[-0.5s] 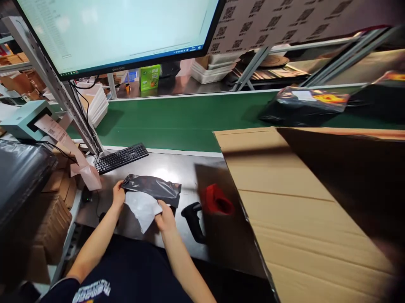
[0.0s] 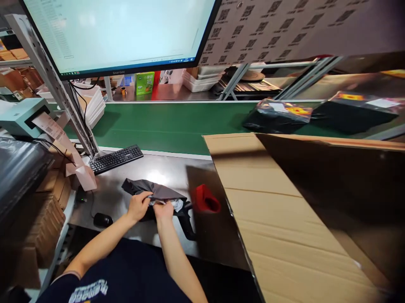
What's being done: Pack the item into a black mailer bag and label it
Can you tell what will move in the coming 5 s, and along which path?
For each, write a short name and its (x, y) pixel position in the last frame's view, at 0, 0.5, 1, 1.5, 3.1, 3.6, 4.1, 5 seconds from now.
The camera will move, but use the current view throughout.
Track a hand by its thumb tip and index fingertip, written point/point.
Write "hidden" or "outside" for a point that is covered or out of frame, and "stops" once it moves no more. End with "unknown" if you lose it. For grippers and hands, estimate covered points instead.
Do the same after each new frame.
black mailer bag: (154, 194) (140, 190) (141, 194) (155, 172) (146, 198) stops
left hand: (148, 199)/(154, 195) (118, 200)/(121, 194) (110, 204)/(114, 194) (121, 146)/(124, 147) (120, 231)/(117, 232) (113, 226)/(117, 220) (115, 221)/(126, 214) (119, 215)/(120, 217)

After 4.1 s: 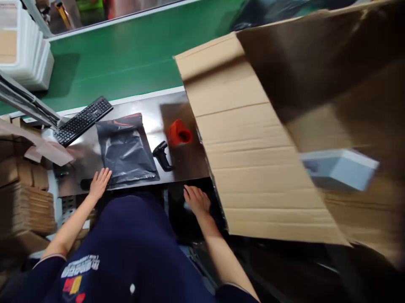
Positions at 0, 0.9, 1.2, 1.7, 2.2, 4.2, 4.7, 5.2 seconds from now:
black mailer bag: (127, 151) (124, 155) (122, 155) (121, 150) (123, 150) (110, 149) (110, 149) (122, 155)
left hand: (103, 182)/(111, 172) (102, 177)/(105, 177) (94, 164)/(98, 169) unknown
right hand: (186, 189)/(183, 185) (153, 170)/(152, 173) (152, 155)/(151, 159) (147, 140)/(147, 143) (148, 147)/(151, 147) unknown

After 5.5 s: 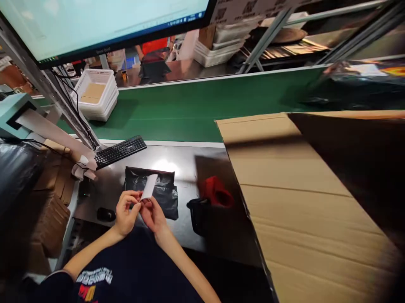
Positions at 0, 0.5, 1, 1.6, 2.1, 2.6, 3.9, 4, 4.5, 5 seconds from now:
black mailer bag: (154, 192) (154, 192) (154, 192) (147, 189) (191, 294) hidden hidden hidden hidden hidden
white shipping label: (149, 187) (152, 183) (150, 181) (154, 181) (184, 232) hidden hidden hidden hidden hidden
white phone case box: hidden hidden hidden hidden hidden hidden (381, 271) outside (239, 191) (128, 178)
left hand: (138, 201)/(138, 204) (139, 217)/(140, 212) (136, 218)/(138, 211) (123, 211)/(125, 205) unknown
right hand: (147, 191)/(141, 194) (160, 183)/(160, 184) (140, 179)/(145, 171) (164, 181)/(179, 181) (189, 254)/(192, 257) unknown

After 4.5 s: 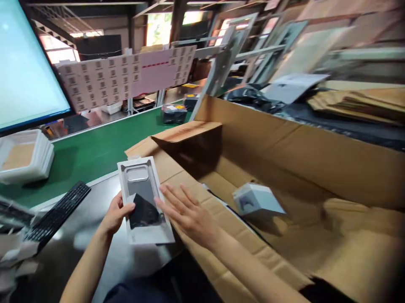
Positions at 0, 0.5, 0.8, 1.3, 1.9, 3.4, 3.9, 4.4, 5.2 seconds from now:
white phone case box: (145, 201) (71, 243) (78, 247) (89, 240) (99, 235) (102, 236) (94, 237) (85, 231) (84, 237)
left hand: (133, 202)/(136, 189) (50, 261)/(55, 246) (57, 264)/(59, 252) outside/(49, 302) outside (78, 237)/(86, 233) (58, 242)/(89, 229) (52, 238)/(78, 222) (57, 236)/(81, 227)
right hand: (175, 206)/(156, 198) (102, 269)/(104, 258) (81, 262)/(87, 249) unknown

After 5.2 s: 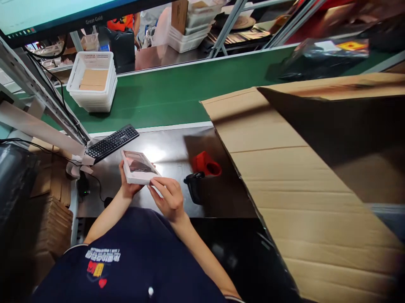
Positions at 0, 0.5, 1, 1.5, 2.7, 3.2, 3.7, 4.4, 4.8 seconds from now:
white phone case box: (140, 168) (147, 172) (142, 167) (154, 164) (134, 174) (140, 172) (142, 176) (142, 181) (146, 180)
left hand: (124, 158)/(143, 159) (133, 163)/(150, 167) (151, 172)/(128, 155) (155, 182)/(137, 156) unknown
right hand: (151, 184)/(149, 180) (166, 171)/(161, 168) (174, 176)/(173, 168) (162, 166)/(164, 157) (142, 196)/(134, 195) (155, 189)/(148, 181) (166, 175)/(167, 173) (165, 172)/(164, 169) (162, 164)/(158, 164)

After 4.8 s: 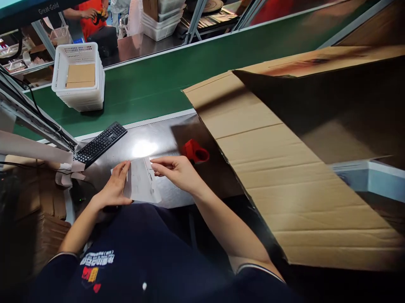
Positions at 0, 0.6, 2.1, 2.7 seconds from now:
white phone case box: (139, 180) (135, 171) (117, 172) (138, 171)
left hand: (130, 198)/(129, 161) (133, 194)/(120, 156) unknown
right hand: (150, 165)/(147, 165) (146, 179)/(146, 178) (135, 194)/(131, 181) (152, 170)/(151, 167)

